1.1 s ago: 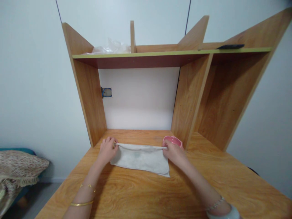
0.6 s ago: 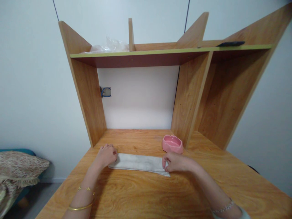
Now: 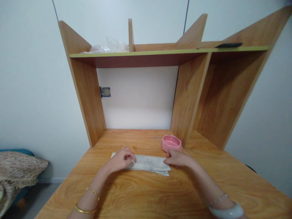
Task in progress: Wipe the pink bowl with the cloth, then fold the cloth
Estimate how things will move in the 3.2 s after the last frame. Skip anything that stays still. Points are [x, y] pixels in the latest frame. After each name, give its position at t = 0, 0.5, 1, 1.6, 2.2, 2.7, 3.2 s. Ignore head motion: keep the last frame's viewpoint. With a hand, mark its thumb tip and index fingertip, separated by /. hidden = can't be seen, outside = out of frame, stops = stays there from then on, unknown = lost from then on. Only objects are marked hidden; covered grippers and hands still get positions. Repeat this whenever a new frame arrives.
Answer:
light gray cloth: [141, 163] [142, 163] [149, 162] [140, 163] [134, 167] [137, 164] hidden
left hand: [130, 161]/[135, 163] [132, 165]/[140, 167] [141, 174]/[151, 169] [122, 150]/[122, 153] [121, 151]/[123, 149] [120, 148]/[123, 145] [122, 149]/[125, 147]
right hand: [168, 164]/[169, 163] [168, 164]/[167, 163] [165, 148]/[168, 152] [143, 145]/[144, 146] [128, 154]/[127, 161] [147, 158]/[150, 162] unknown

